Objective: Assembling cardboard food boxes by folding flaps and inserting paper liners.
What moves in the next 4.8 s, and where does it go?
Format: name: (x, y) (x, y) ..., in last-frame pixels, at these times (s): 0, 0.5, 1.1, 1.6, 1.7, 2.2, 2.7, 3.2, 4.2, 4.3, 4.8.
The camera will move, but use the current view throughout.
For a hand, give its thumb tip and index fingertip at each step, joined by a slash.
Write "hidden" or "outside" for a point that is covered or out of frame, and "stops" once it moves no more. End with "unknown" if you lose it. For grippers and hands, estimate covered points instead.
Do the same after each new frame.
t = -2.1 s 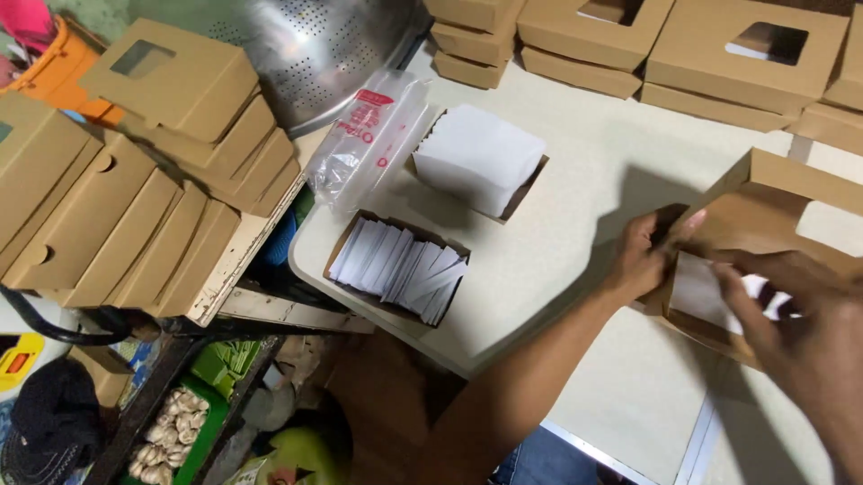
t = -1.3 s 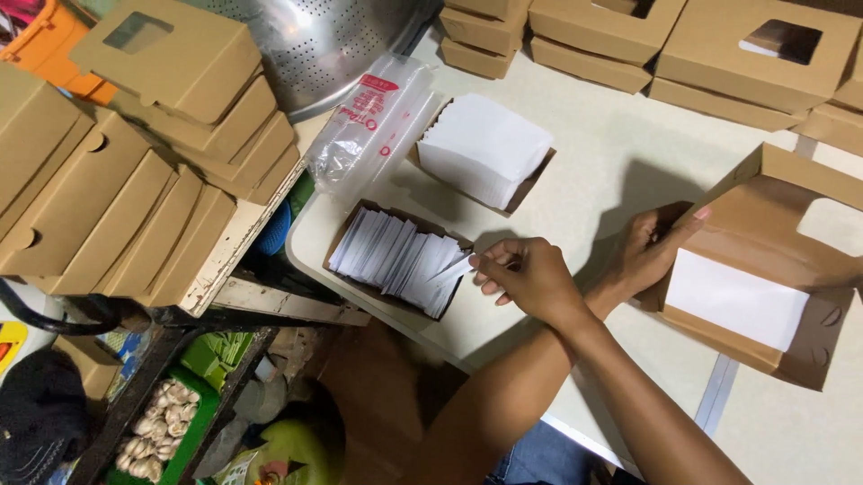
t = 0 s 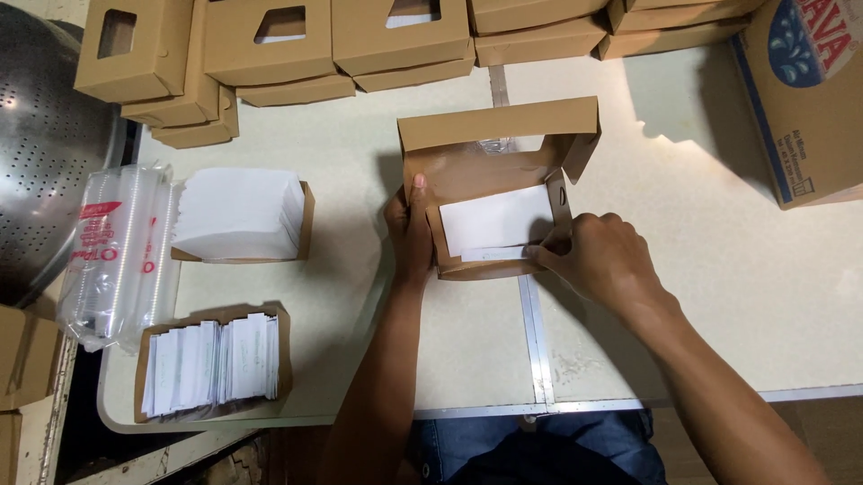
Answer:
brown cardboard food box with window: (499, 193) (511, 190) (523, 210) (526, 226) (525, 228) (523, 249) (525, 247) (526, 254) (540, 239) stops
thin white paper packet: (494, 252) (516, 266) (516, 266) (516, 266) (516, 266) hidden hidden hidden hidden hidden hidden
left hand: (416, 182)/(436, 197) (440, 180)/(448, 191) (468, 208)/(432, 196) (433, 219)/(436, 180) (432, 224)/(439, 188) (432, 261)/(451, 231) (470, 294)/(476, 234) (473, 293)/(471, 237) (508, 258)/(475, 174) (508, 256)/(481, 177) (501, 257)/(485, 198)
right hand: (539, 253)/(550, 251) (592, 201)/(608, 137) (592, 197)/(604, 178) (598, 220)/(599, 194) (602, 224)/(595, 186) (602, 272)/(593, 205) (607, 291)/(590, 203) (612, 262)/(570, 225) (550, 236)/(539, 195) (551, 238)/(537, 201) (581, 264)/(562, 202)

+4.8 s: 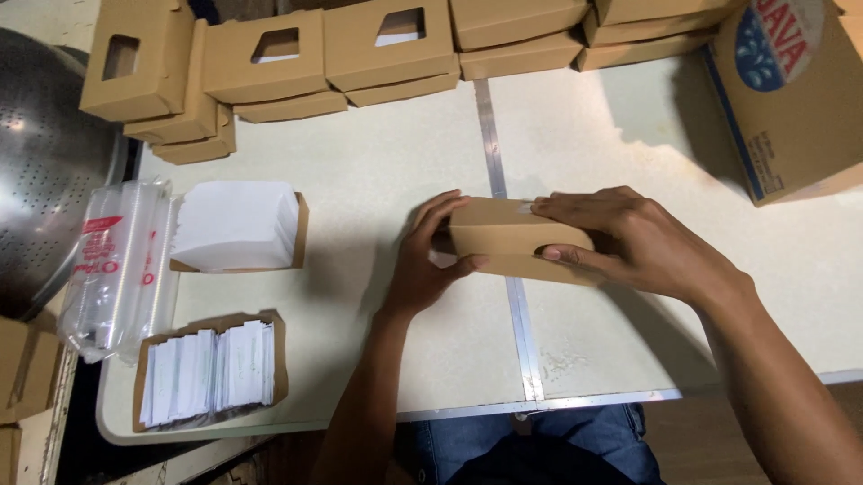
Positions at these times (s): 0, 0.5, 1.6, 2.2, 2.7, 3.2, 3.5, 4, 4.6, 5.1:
brown cardboard food box with window: (523, 238) (500, 215) (537, 225) (519, 217) (529, 204) (539, 201) stops
left hand: (482, 260)/(466, 204) (460, 241)/(437, 196) (517, 260)/(503, 210) (556, 259)/(529, 197) (568, 269)/(524, 194) (563, 260)/(532, 190) (548, 258)/(545, 190) (547, 261)/(558, 198) (553, 262)/(566, 198) (561, 263)/(568, 195)
right hand: (555, 262)/(537, 205) (579, 242)/(621, 193) (604, 235)/(604, 212) (581, 245)/(591, 229) (556, 265)/(573, 243) (566, 259)/(569, 239) (562, 258)/(570, 241) (562, 257)/(571, 241) stops

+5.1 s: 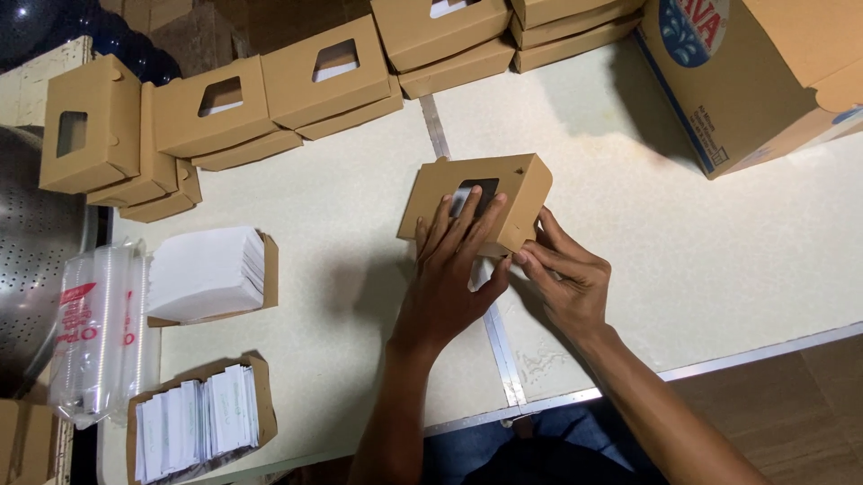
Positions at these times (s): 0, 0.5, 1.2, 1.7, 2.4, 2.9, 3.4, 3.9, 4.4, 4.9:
brown cardboard food box with window: (476, 206) (470, 205) (467, 200) (465, 196) (468, 191) (474, 191) (476, 190) (478, 186) (487, 205) (464, 203)
left hand: (512, 266)/(504, 200) (504, 259)/(503, 200) (508, 250)/(498, 196) (511, 245)/(500, 190) (513, 236)/(508, 178) (516, 234)/(513, 178) (517, 235)/(520, 180) (512, 234)/(521, 176) (467, 226)/(438, 181) (416, 218)/(429, 239)
right hand: (512, 254)/(517, 237) (513, 260)/(513, 243) (513, 253)/(507, 236) (510, 248)/(508, 230) (513, 239)/(511, 221) (523, 235)/(524, 209) (526, 236)/(533, 212) (538, 234)/(538, 212) (532, 220)/(537, 206) (525, 229)/(525, 201)

